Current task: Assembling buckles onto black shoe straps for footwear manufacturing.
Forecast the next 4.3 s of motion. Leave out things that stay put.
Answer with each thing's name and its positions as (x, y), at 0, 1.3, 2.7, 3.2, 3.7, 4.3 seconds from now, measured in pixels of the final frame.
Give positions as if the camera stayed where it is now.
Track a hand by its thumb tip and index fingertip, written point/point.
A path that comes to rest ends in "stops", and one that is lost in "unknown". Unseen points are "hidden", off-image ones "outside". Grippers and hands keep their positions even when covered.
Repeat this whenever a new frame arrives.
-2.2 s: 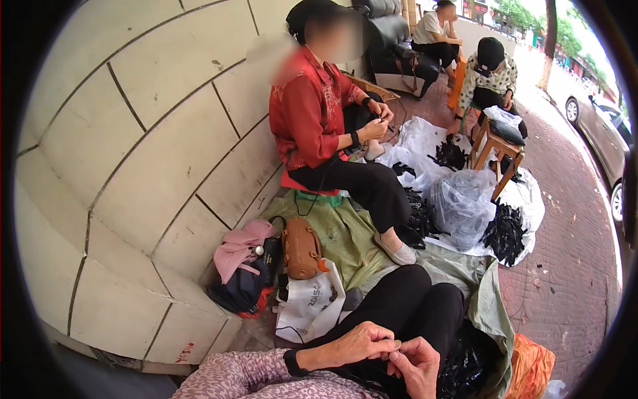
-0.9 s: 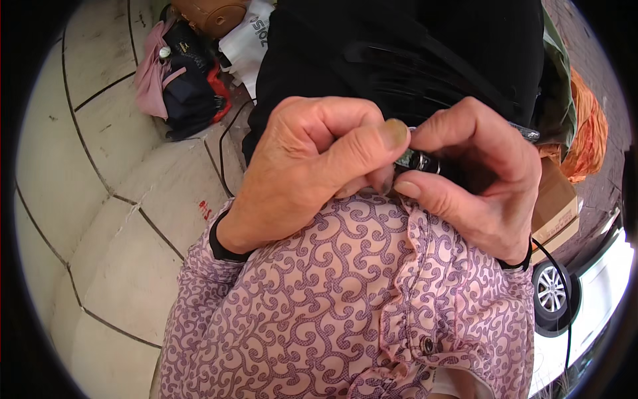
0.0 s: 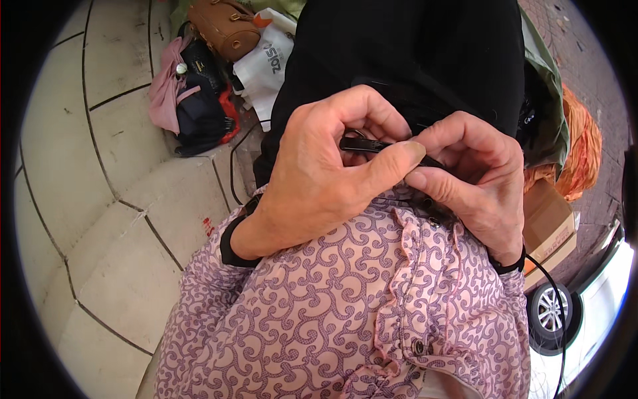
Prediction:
black shoe strap with metal buckle: (411, 154) (433, 145) (443, 124) (447, 139) (459, 135) (460, 141)
left hand: (410, 156)/(400, 137) (406, 145)/(418, 125) (431, 104)/(418, 100) (441, 80)/(422, 120) (452, 86)/(428, 120) (444, 104)/(423, 125)
right hand: (413, 190)/(422, 152) (435, 174)/(451, 124) (459, 144)/(452, 95) (448, 154)/(461, 120) (460, 148)/(470, 125) (463, 161)/(473, 133)

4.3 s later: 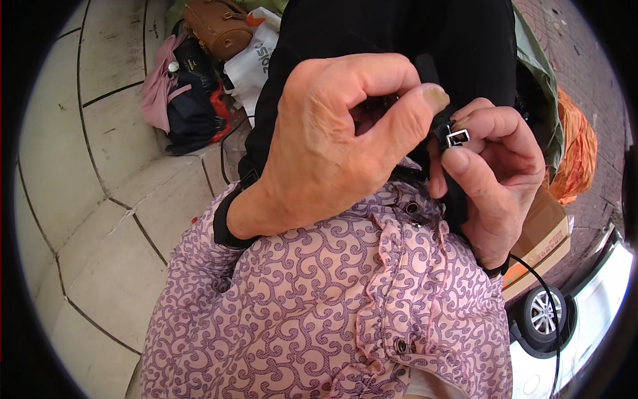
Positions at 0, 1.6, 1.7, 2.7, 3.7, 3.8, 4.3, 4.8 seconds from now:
black shoe strap with metal buckle: (448, 135) (462, 148) (462, 148) (450, 139) (445, 128) (438, 114) (447, 122) (446, 144)
left hand: (431, 96)/(409, 119) (441, 110)/(420, 128) (441, 112)/(420, 128) (434, 146)/(425, 132) (432, 146)/(426, 119) (428, 134)/(419, 112) (418, 100)/(400, 108) (416, 122)/(402, 122)
right hand: (451, 155)/(461, 128) (469, 159)/(479, 146) (469, 159)/(479, 146) (450, 148)/(465, 147) (458, 135)/(466, 123) (454, 121)/(458, 105) (450, 129)/(455, 105) (453, 152)/(455, 120)

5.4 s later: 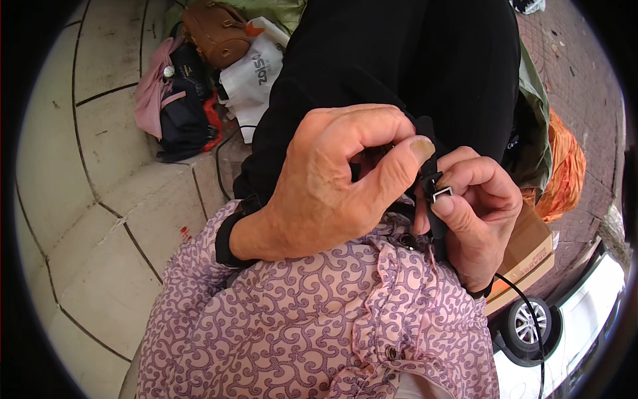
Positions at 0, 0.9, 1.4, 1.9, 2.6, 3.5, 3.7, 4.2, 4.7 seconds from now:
left hand: (411, 142)/(399, 162) (420, 183)/(402, 176) (419, 186)/(412, 179) (425, 188)/(409, 184) (423, 178)/(397, 181) (424, 159)/(398, 167) (426, 166)/(408, 173) (416, 127)/(396, 169) (424, 148)/(400, 169)

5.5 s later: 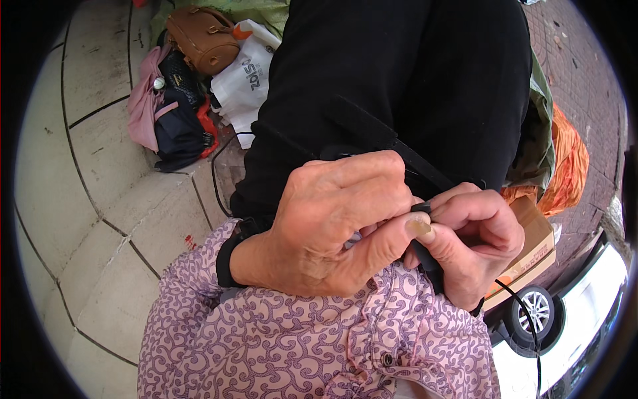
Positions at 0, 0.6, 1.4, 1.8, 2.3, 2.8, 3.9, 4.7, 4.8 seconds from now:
black shoe strap with metal buckle: (422, 211) (426, 213) (412, 220) (412, 220) (405, 220) (409, 218) (419, 209) (421, 207) (416, 200)
left hand: (417, 223)/(408, 205) (416, 229)/(417, 197) (407, 240)/(404, 208) (407, 243)/(399, 207) (396, 239)/(391, 221) (397, 236)/(389, 212) (407, 203)/(396, 183) (406, 207)/(391, 194) (408, 212)/(395, 195)
right hand: (420, 230)/(438, 214) (433, 225)/(441, 210) (420, 226)/(430, 202) (422, 225)/(424, 196) (416, 224)/(417, 198) (416, 224)/(424, 201) (424, 216)/(438, 189) (437, 223)/(436, 181) (431, 226)/(432, 183)

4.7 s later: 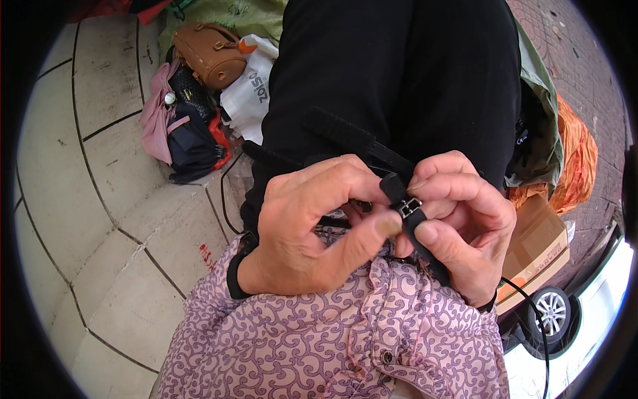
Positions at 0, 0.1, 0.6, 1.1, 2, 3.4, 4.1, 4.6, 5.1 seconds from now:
black shoe strap with metal buckle: (409, 208) (404, 202) (404, 207) (393, 211) (397, 194) (369, 214) (388, 216) stops
left hand: (394, 208)/(379, 196) (397, 213)/(382, 197) (390, 182)/(374, 198) (375, 165)/(361, 204) (381, 170)/(368, 188) (363, 157)/(364, 187) (374, 192)/(379, 201) (374, 203)/(378, 210) (363, 187)/(357, 212)
right hand: (424, 223)/(422, 182) (419, 226)/(419, 184) (411, 222)/(418, 185) (398, 229)/(408, 212) (383, 233)/(421, 212) (371, 232)/(394, 235) (391, 235)/(410, 221) (394, 225)/(414, 214) (395, 228)/(416, 207)

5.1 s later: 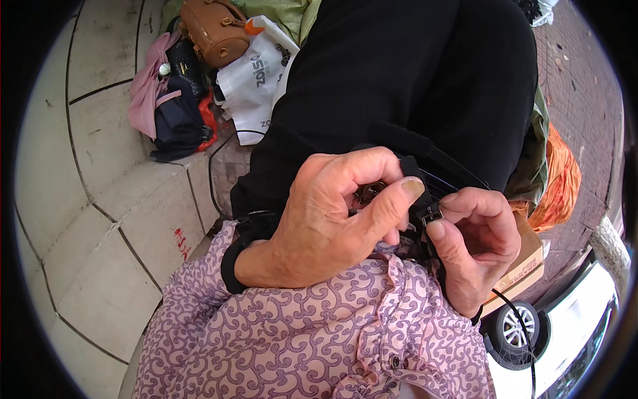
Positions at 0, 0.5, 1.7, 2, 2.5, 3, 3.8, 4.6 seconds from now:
black shoe strap with metal buckle: (430, 213) (433, 221) (442, 228) (439, 226) (447, 225) (446, 232) (447, 230) (440, 217)
left hand: (410, 182)/(398, 206) (422, 198)/(402, 197) (432, 248)/(433, 210) (431, 248)/(428, 213) (434, 237)/(438, 212) (434, 187)/(409, 212) (437, 208)/(414, 217) (429, 219)/(419, 216)
right hand: (429, 225)/(450, 206) (430, 228)/(450, 210) (446, 242)/(457, 215) (440, 235)/(451, 200) (438, 235)/(454, 205) (439, 244)/(457, 216) (442, 236)/(462, 225) (441, 232)/(458, 223)

